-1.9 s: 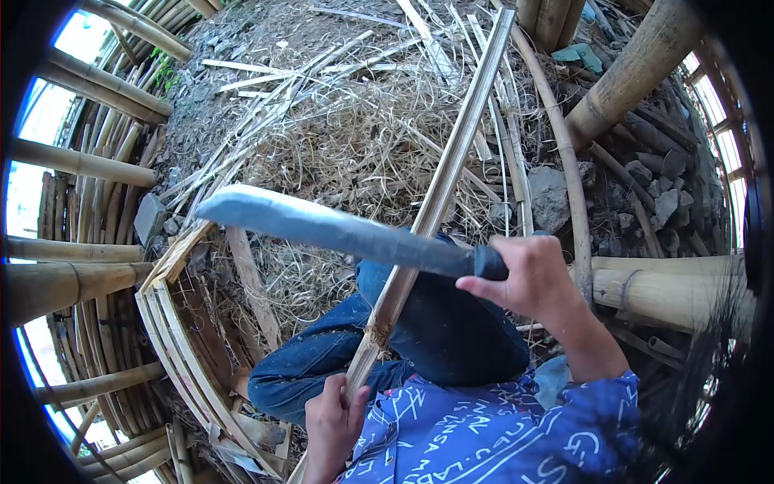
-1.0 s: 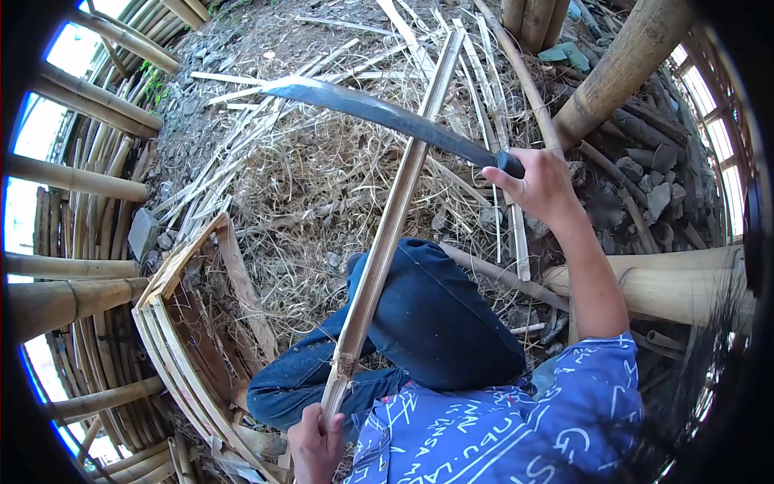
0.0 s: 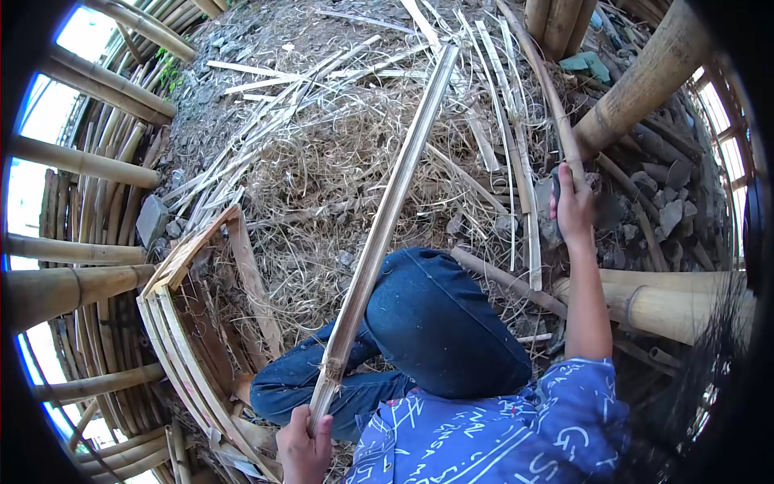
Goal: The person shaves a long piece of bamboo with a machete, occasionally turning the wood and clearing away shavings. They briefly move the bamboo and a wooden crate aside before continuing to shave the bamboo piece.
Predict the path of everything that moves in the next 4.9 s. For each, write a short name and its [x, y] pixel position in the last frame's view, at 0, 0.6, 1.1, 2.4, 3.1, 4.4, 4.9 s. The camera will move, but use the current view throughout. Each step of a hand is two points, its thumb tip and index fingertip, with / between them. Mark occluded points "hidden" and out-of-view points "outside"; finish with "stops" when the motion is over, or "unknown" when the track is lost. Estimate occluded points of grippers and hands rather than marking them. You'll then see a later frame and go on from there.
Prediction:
machete with black handle: [558, 181] [374, 275] [393, 223] [490, 64] [376, 226] [351, 277] [361, 285]
long split bamboo strip: [366, 272] [398, 308] [403, 296] [384, 281] [379, 293] [378, 315] [381, 321]
left hand: [317, 416]/[306, 398] [345, 417]/[343, 413] [348, 426]/[336, 411] [317, 452]/[309, 445] [335, 416]/[320, 407] [352, 407]/[337, 410] [358, 410]/[339, 414]
right hand: [562, 161]/[552, 187] [468, 321]/[504, 296] [485, 267]/[525, 249] [530, 108]/[552, 133] [489, 311]/[506, 304] [453, 315]/[491, 288] [454, 307]/[505, 274]

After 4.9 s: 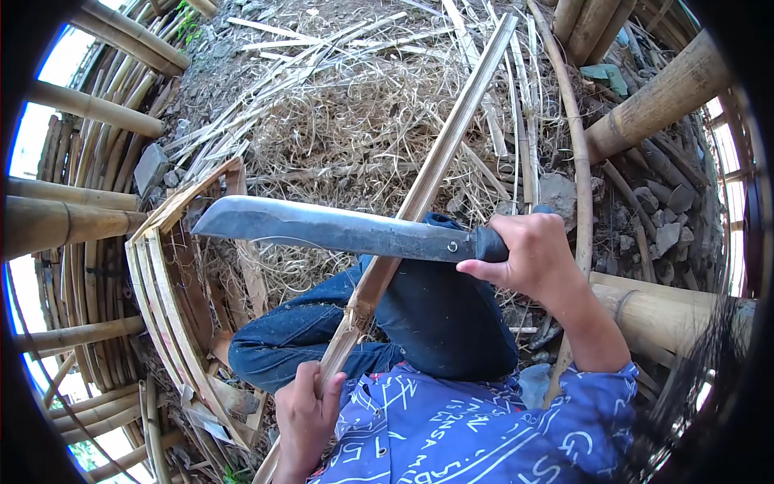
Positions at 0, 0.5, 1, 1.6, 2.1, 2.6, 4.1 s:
machete with black handle: [363, 235] [360, 238] [482, 94] [364, 219] [474, 77] [475, 60] [578, 144]
long split bamboo strip: [377, 278] [376, 282] [362, 277] [391, 280] [389, 275] [375, 265] [384, 282]
left hand: [342, 372]/[321, 374] [337, 382]/[316, 382] [317, 391]/[297, 387] [349, 374]/[329, 375] [339, 387]/[319, 392] [309, 400]/[308, 395] [334, 374]/[324, 384]
right hand: [456, 268]/[509, 245] [459, 269]/[510, 244] [530, 164]/[549, 188] [466, 269]/[509, 249] [530, 141]/[551, 166] [517, 107]/[538, 128] [581, 188]/[541, 212]

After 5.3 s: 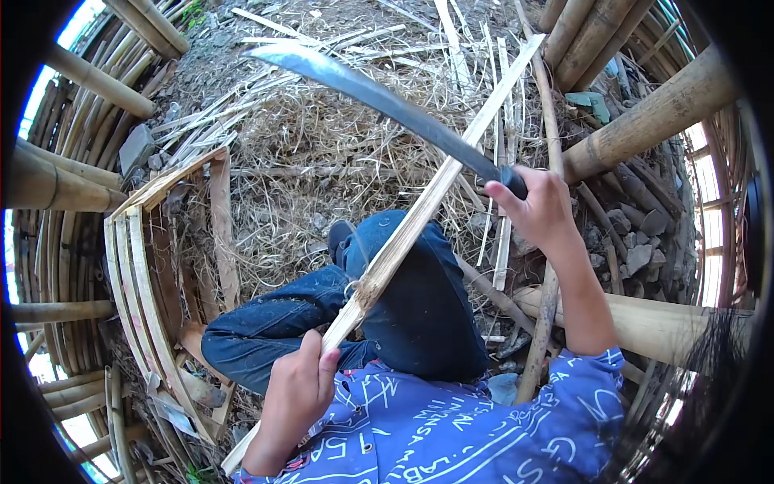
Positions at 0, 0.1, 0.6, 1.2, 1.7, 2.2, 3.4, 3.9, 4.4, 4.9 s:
machete with black handle: [405, 116] [449, 82] [451, 64] [474, 51] [431, 102] [359, 198] [382, 140] [560, 137] [552, 160] [524, 149]
long split bamboo strip: [387, 263] [385, 268] [372, 259] [357, 253] [362, 251] [373, 261] [366, 262] [368, 272] [399, 288] [368, 260]
left hand: [336, 346]/[320, 355] [331, 357]/[315, 365] [315, 366]/[301, 376] [289, 387]/[285, 372] [293, 373]/[287, 376] [326, 352]/[317, 362] [320, 353]/[306, 363] [317, 371]/[302, 378] [335, 376]/[316, 382] [322, 359]/[304, 373]
right hand: [486, 183]/[513, 194] [505, 153]/[526, 178] [507, 123]/[526, 147] [515, 101]/[532, 127] [547, 169]/[537, 197] [458, 273]/[478, 272] [464, 198]/[497, 187] [557, 141]/[567, 169] [553, 192]/[520, 212] [528, 217]/[503, 236]

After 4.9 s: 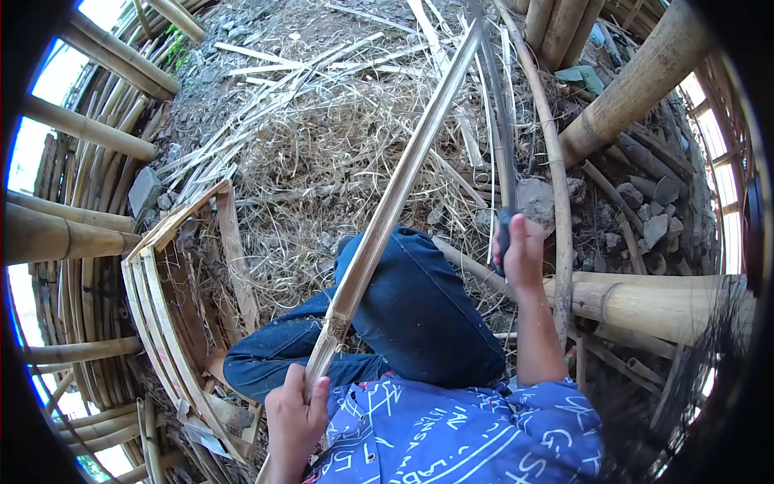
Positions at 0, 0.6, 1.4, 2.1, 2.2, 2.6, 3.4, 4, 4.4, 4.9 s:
machete with black handle: [503, 139] [330, 211] [329, 198] [358, 155] [357, 157] [357, 168] [367, 162] [359, 142] [323, 206] [376, 119]
long split bamboo strip: [359, 276] [362, 285] [364, 283] [354, 287] [353, 288] [352, 288] [346, 282] [344, 276] [341, 269] [334, 278]
right hand: [516, 210]/[497, 234] [427, 258]/[469, 240] [426, 253]/[459, 248] [446, 210]/[471, 201] [445, 208]/[473, 197] [450, 203]/[478, 185] [451, 213]/[479, 189] [463, 162]/[466, 154] [437, 201]/[436, 186] [473, 162]/[476, 159]

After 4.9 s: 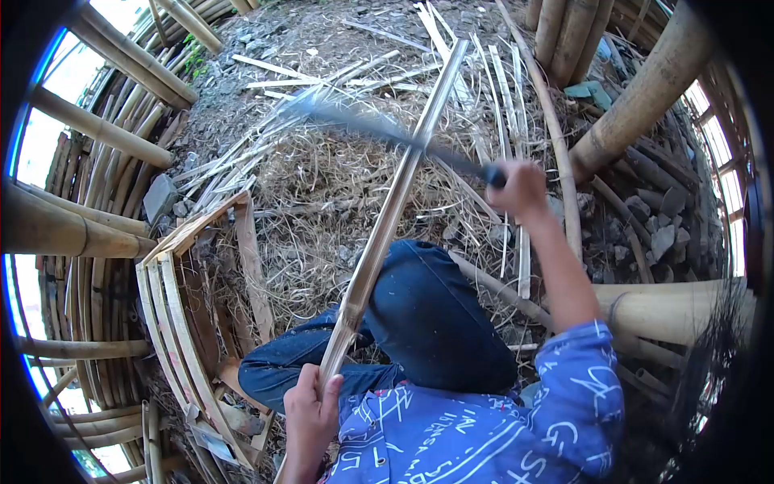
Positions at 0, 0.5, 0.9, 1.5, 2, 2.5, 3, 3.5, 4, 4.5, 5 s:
machete with black handle: [399, 137] [415, 109] [401, 110] [470, 64] [466, 80] [431, 95] [499, 139] [479, 99] [399, 47] [483, 84] [477, 82]
long split bamboo strip: [360, 287] [371, 282] [360, 281] [371, 281] [362, 277] [356, 277] [283, 267] [269, 298] [266, 301] [271, 310] [242, 358]
left hand: [338, 371]/[327, 383] [339, 378]/[328, 388] [335, 379]/[322, 388] [343, 378]/[330, 385] [325, 399]/[318, 396] [317, 398]/[312, 405] [283, 362]/[268, 370] [276, 335]/[261, 340] [280, 340]/[268, 345] [282, 351]/[272, 361] [268, 393]/[260, 398]
right hand: [490, 179]/[492, 176] [497, 165]/[497, 159] [489, 161]/[489, 154] [507, 130]/[511, 137] [518, 142]/[523, 144] [496, 154]/[496, 156] [485, 184]/[486, 194] [481, 170]/[488, 170] [458, 166]/[461, 156] [480, 153]/[479, 146] [470, 151]/[472, 142]

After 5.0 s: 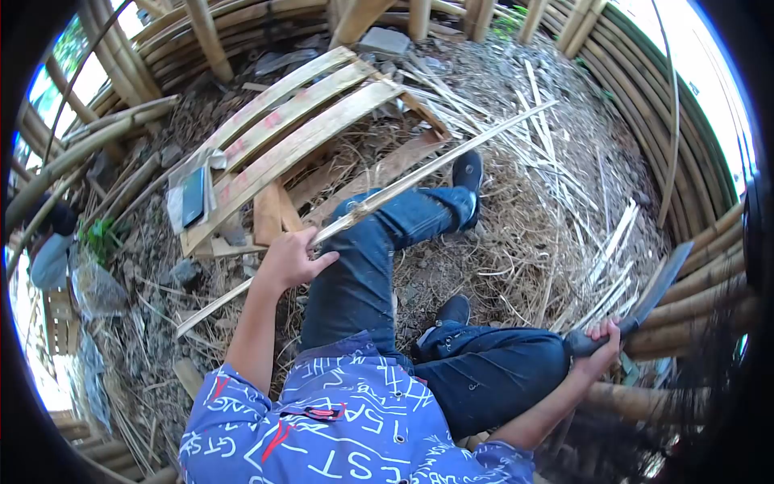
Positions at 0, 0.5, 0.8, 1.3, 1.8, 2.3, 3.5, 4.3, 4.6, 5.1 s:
machete with black handle: [647, 302] [637, 286] [637, 288] [618, 262] [442, 204] [430, 205] [447, 227] [447, 211] [434, 208] [443, 214]
long split bamboo strip: [359, 212] [389, 220] [394, 228] [410, 234] stops
left hand: [336, 254]/[314, 244] [365, 238]/[352, 241] [369, 246]/[359, 242] [372, 247]/[362, 243] [381, 239]/[366, 248] stops
right hand: [611, 319]/[614, 317] [610, 312]/[611, 310] [610, 313]/[612, 311] [558, 304]/[569, 299] [444, 265]/[449, 281] [446, 262]/[458, 275] [475, 285]/[495, 287] [447, 274]/[458, 285] [442, 269]/[459, 279] [464, 267]/[483, 275]

